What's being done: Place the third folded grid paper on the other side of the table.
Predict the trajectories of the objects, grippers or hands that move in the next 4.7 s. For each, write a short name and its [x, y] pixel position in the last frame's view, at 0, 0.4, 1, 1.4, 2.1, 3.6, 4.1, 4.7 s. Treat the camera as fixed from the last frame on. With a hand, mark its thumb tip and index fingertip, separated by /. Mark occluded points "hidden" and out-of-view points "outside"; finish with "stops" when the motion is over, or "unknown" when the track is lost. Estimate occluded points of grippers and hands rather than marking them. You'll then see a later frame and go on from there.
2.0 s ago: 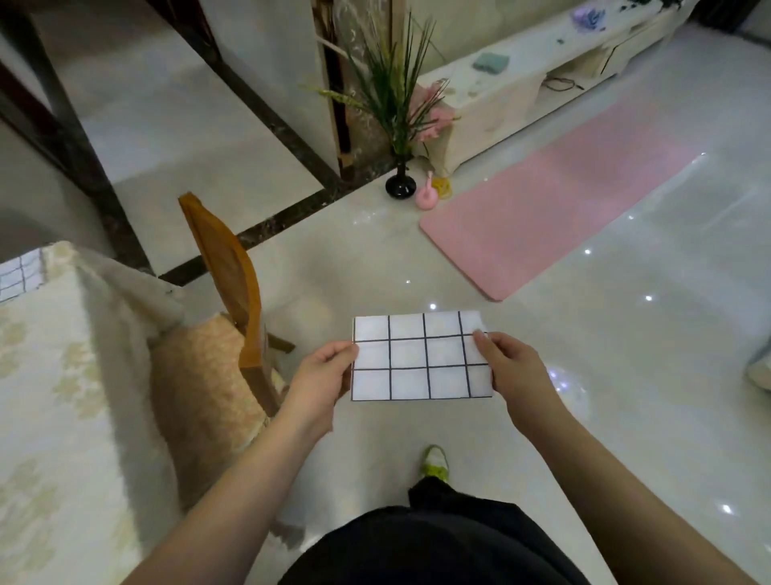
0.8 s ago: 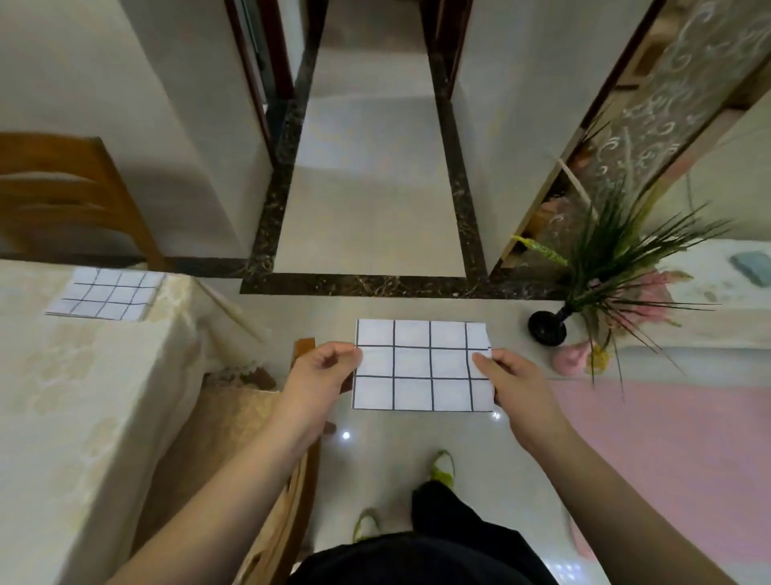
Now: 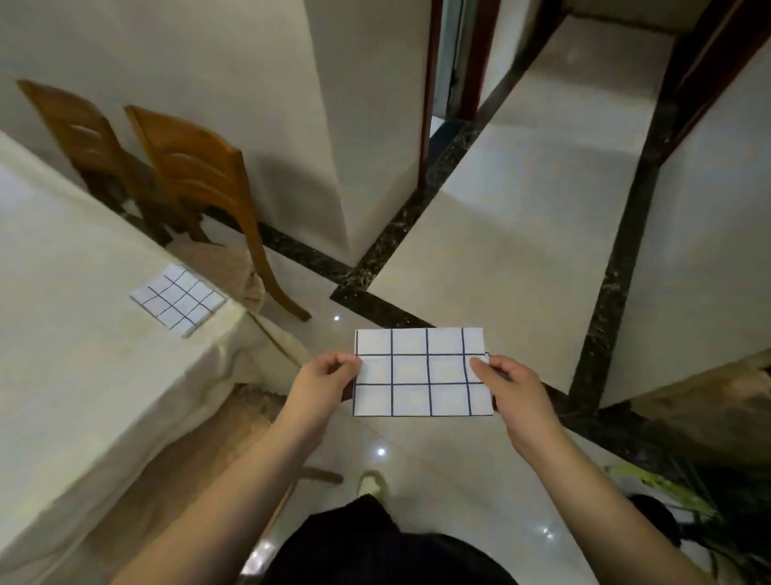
small folded white grid paper: [422, 372] [379, 279] [350, 202] [303, 183] [189, 260] [174, 294] stops
left hand: [357, 358]/[365, 364] [326, 291]/[331, 294] [308, 219]/[314, 222] [271, 214]/[276, 213] [193, 304]/[198, 302] [193, 318]/[192, 334] [200, 290]/[178, 322] [200, 297]/[171, 330]
right hand: [471, 362]/[466, 364] [416, 259]/[413, 265] [376, 185]/[374, 189] [317, 163]/[316, 167] [170, 230]/[174, 237] [152, 286]/[155, 281] [168, 287]/[157, 305] [180, 292]/[151, 311]

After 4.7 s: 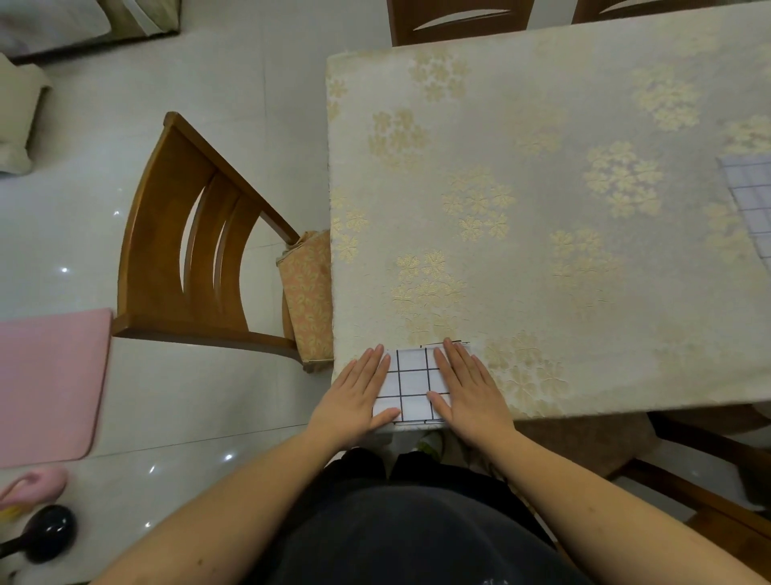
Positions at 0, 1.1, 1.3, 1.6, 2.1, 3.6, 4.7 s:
left hand: [397, 405]/[384, 352] [277, 407]/[271, 372] [198, 446]/[195, 405] [78, 487]/[85, 444] outside outside outside
right hand: [431, 390]/[442, 349] [320, 392]/[330, 365] [241, 433]/[263, 400] [125, 458]/[162, 417] [35, 369]/[89, 336] [1, 112]/[38, 103] outside

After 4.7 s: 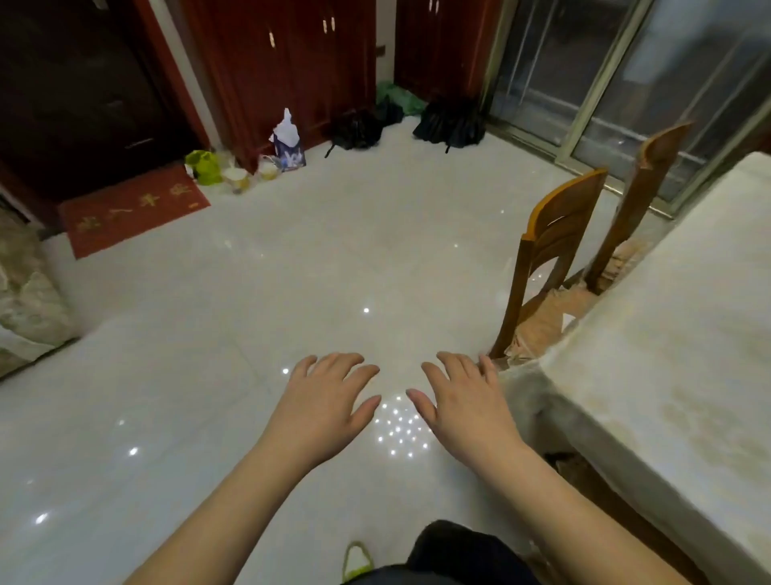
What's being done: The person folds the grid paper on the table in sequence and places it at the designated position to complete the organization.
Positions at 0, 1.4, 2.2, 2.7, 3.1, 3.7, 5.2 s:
left hand: [373, 399]/[366, 382] [438, 88]/[442, 96] [533, 93]/[540, 92] [582, 83]/[591, 85] [632, 67]/[642, 74] [735, 80]/[752, 87] outside
right hand: [410, 383]/[420, 359] [460, 110]/[469, 113] [548, 93]/[554, 100] [586, 89]/[593, 100] [634, 75]/[639, 93] [738, 89]/[751, 100] outside

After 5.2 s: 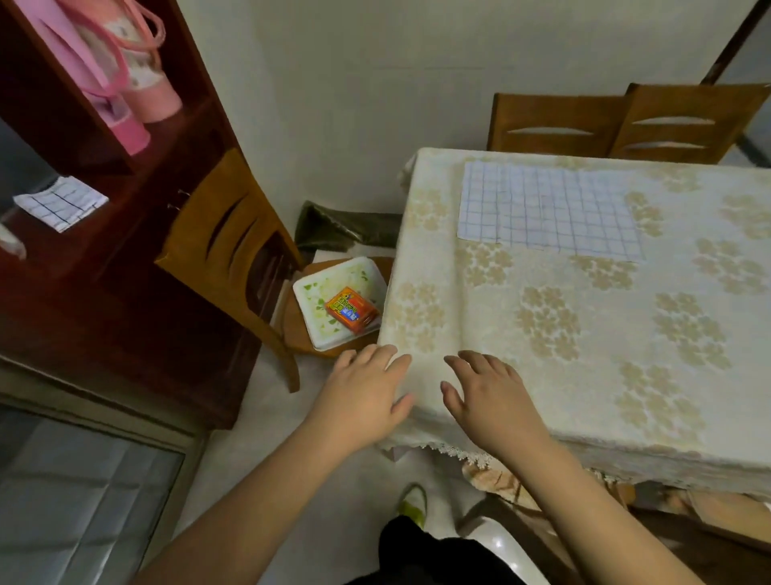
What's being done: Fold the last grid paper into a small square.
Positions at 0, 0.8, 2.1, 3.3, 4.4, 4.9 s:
large white grid paper sheet: [546, 209] [546, 209] [546, 209] [494, 275] [476, 310] [485, 311]
left hand: [413, 395]/[406, 358] [432, 240]/[442, 221] [463, 253]/[464, 234] [401, 293]/[428, 261] [403, 236]/[408, 238] [463, 225]/[458, 232]
right hand: [446, 388]/[454, 380] [463, 255]/[476, 240] [482, 262]/[490, 251] [460, 323]/[460, 317] [545, 367]/[520, 373] [568, 338]/[555, 339]

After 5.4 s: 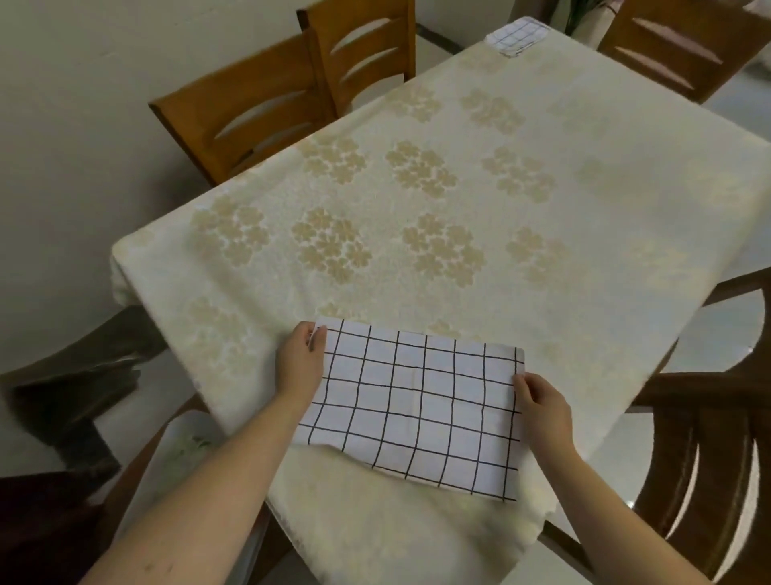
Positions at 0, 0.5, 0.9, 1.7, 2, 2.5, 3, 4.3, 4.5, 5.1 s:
left hand: [320, 329]/[317, 341] [332, 330]/[322, 341] [335, 337]/[318, 331] [283, 397]/[286, 397] [285, 437]/[289, 416] [284, 450]/[281, 418] [308, 441]/[308, 415] [357, 451]/[341, 403] [359, 454]/[341, 403] [353, 465]/[327, 408]
right hand: [519, 379]/[509, 382] [512, 368]/[512, 377] [511, 372]/[517, 376] [430, 383]/[434, 349] [426, 386]/[434, 347] [423, 384]/[433, 348] [427, 385]/[436, 349] [436, 442]/[444, 400] [417, 464]/[428, 421] [476, 489]/[490, 449]

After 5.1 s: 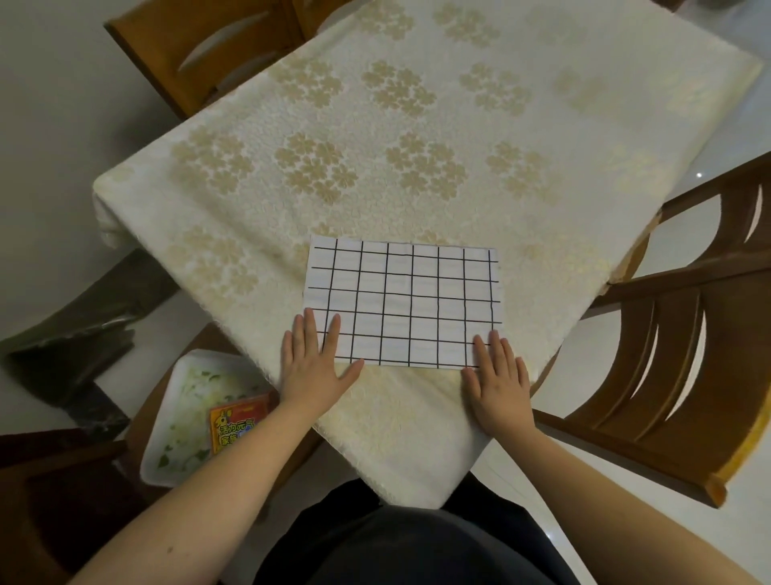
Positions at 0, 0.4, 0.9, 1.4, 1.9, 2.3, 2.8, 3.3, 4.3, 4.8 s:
large white grid paper sheet: [402, 303] [402, 303] [400, 311] [403, 311] [404, 307] [411, 297] [434, 299] [432, 288] [382, 309] [379, 331]
left hand: [359, 358]/[330, 313] [365, 341]/[355, 313] [370, 360]/[375, 357] [388, 369]/[393, 367] [393, 359]/[394, 358] [387, 358]/[391, 357] [402, 346]/[411, 344] [383, 317]/[384, 319] [325, 352]/[326, 359] [319, 379]/[320, 384]
right hand: [469, 367]/[479, 336] [457, 296]/[456, 282] [416, 238]/[405, 237] [400, 253]/[414, 246] [400, 253]/[420, 249] [410, 232]/[427, 238] [447, 236]/[458, 240] [461, 224]/[464, 232] [448, 325]/[446, 333] [439, 356]/[457, 371]

